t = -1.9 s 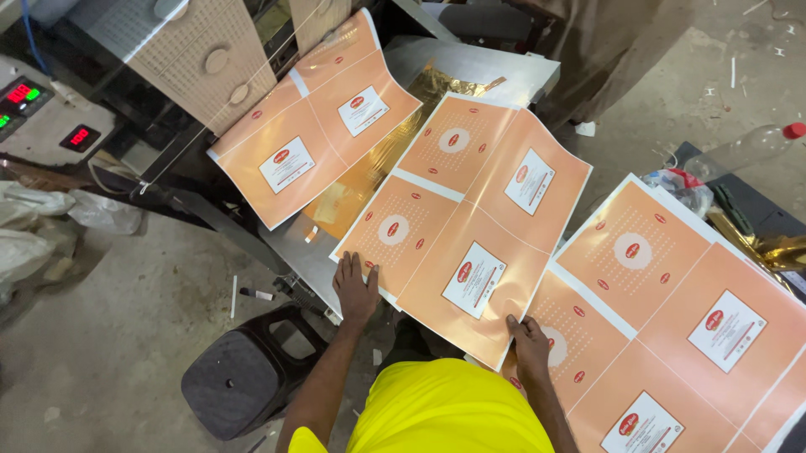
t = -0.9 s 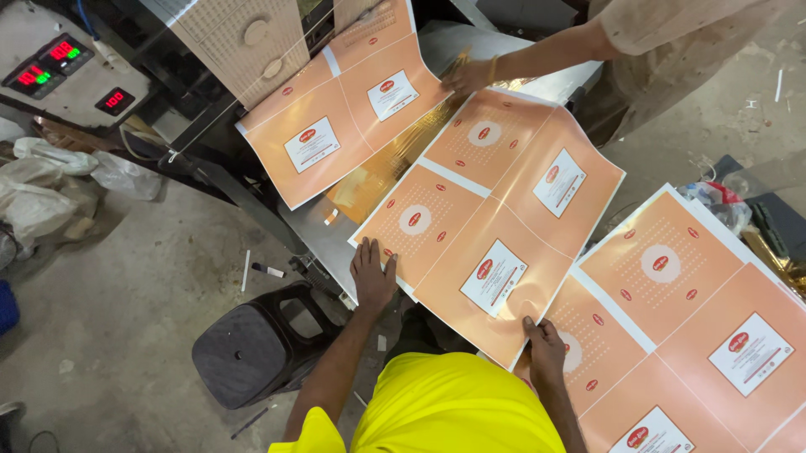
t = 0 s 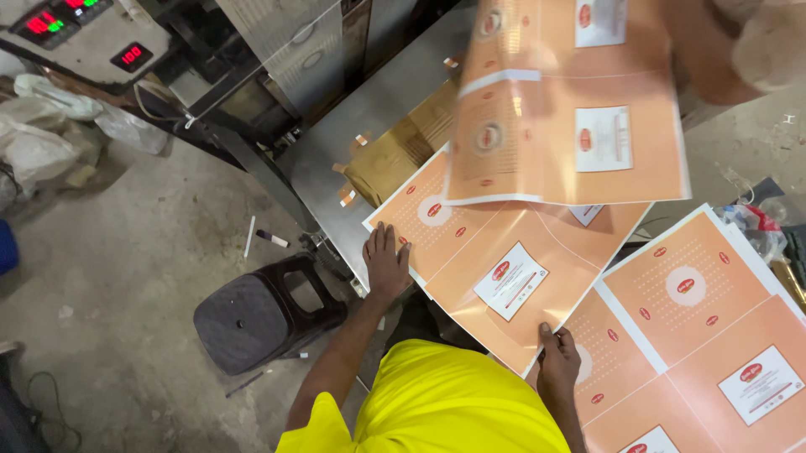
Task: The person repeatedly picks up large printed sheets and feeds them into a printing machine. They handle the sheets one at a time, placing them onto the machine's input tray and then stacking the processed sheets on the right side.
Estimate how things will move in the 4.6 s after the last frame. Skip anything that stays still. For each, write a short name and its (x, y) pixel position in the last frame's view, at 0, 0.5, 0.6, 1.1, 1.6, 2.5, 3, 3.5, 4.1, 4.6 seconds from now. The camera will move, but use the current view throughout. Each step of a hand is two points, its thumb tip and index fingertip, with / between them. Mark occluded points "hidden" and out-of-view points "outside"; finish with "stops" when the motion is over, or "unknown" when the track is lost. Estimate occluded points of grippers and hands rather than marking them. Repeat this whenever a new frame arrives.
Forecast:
orange printed sheet: (510, 226) (515, 181) (512, 170) (480, 153) (474, 156) (469, 157) stops
left hand: (410, 244)/(390, 223) (403, 209)/(380, 189) (403, 199)/(379, 179) (378, 181)/(355, 166) (362, 176)/(343, 164) (372, 193)/(352, 169) (316, 243)/(303, 228) (337, 373)/(333, 369) (358, 327)/(357, 321) (132, 127)/(77, 108)
right hand: (544, 326)/(542, 328) (529, 302)/(531, 301) (525, 289)/(528, 288) (501, 270)/(503, 269) (509, 282)/(509, 279) (503, 273)/(506, 275) (516, 229)/(542, 221) (535, 218)/(553, 221) (517, 302)/(517, 291) (529, 287)/(530, 280)

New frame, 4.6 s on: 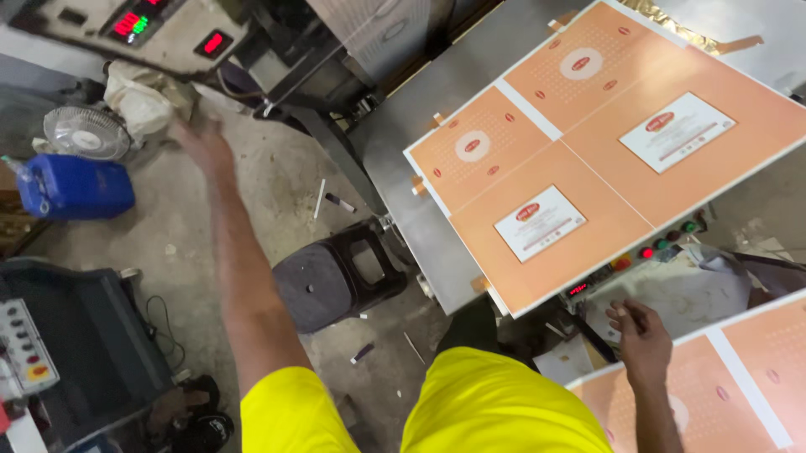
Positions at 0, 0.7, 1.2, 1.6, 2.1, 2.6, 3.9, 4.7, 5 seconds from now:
orange printed sheet: (718, 396) (718, 396) (718, 396) (718, 396) (718, 396) outside outside (534, 106) (458, 56)
left hand: (216, 107)/(167, 88) (209, 127)/(184, 119) (363, 307)/(354, 301) (431, 343)/(424, 340) (485, 349)/(486, 345) (575, 364)/(574, 342) (602, 254)/(604, 239) (435, 174)/(427, 170) (397, 138)/(391, 133)
right hand: (621, 312)/(624, 303) (620, 242)/(650, 238) (617, 230)/(648, 234) (633, 358)/(627, 337) outside (670, 449)/(699, 452) outside (539, 107)/(558, 69) (621, 208)/(642, 181)

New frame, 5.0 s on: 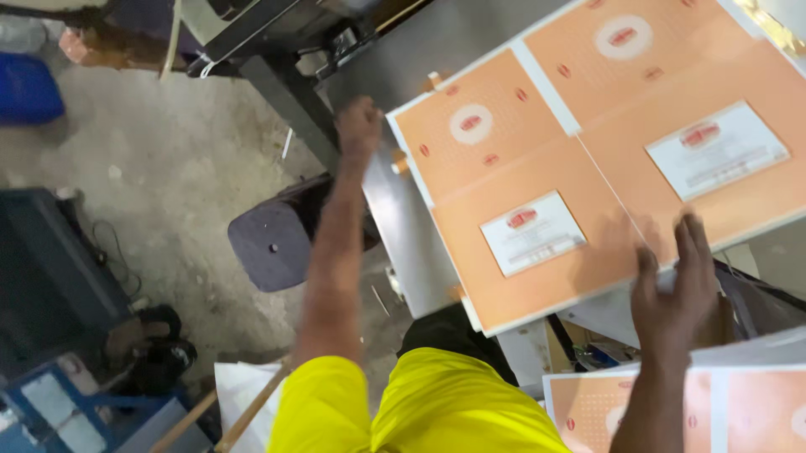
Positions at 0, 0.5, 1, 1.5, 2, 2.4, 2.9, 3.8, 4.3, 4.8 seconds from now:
orange printed sheet: (718, 415) (718, 415) (698, 446) outside (727, 278) (609, 173) (626, 154) stops
orange printed sheet: hidden hidden hidden outside outside outside outside outside outside (700, 263)
left hand: (384, 99)/(377, 90) (548, 349)/(555, 325) (560, 387)/(560, 374) (637, 406)/(648, 395) (496, 170)/(490, 163) (433, 156)/(427, 148) (381, 73)/(377, 58) (570, 374)/(576, 365) (640, 376)/(652, 360) (486, 163)/(482, 158)
right hand: (640, 247)/(676, 225) outside (613, 444)/(644, 451) outside (736, 151)/outside (589, 96)/(632, 51) (677, 326)/(714, 310) (629, 414)/(668, 417) outside (675, 146)/(734, 111)

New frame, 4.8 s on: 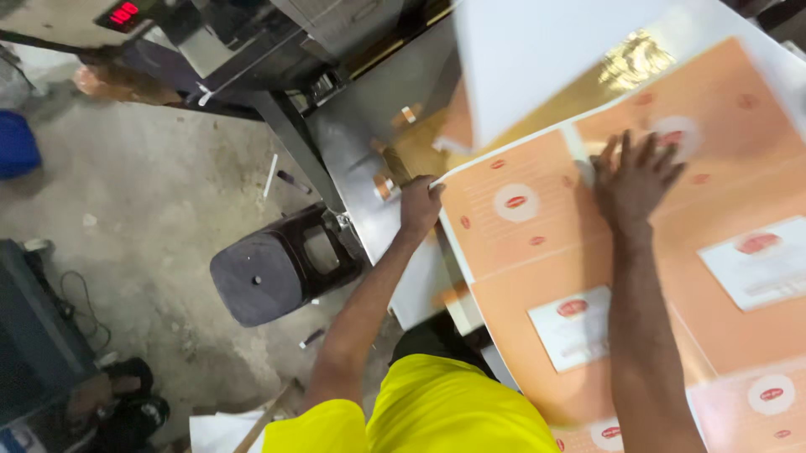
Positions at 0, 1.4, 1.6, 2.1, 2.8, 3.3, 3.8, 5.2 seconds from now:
orange printed sheet: (617, 239) hidden hidden (495, 83) (495, 83) hidden hidden hidden
orange printed sheet: (743, 409) (690, 434) (685, 424) (698, 421) (612, 221) (553, 178) (486, 174) (486, 174)
orange printed sheet: hidden hidden hidden (710, 427) (710, 427) (710, 427) (710, 427) (749, 306)
left hand: (444, 181)/(440, 177) (537, 389)/(539, 357) (532, 384)/(535, 373) (595, 389)/(601, 377) (442, 183)/(439, 177) (389, 157)/(381, 147) (444, 256)/(449, 246) (517, 212)/(520, 201)
right hand: (593, 154)/(631, 123) (591, 425)/(627, 421) (591, 417)/(625, 413) (771, 396)/outside (585, 137)/(621, 108) (563, 185)/(591, 148) (629, 425)/(660, 412) outside

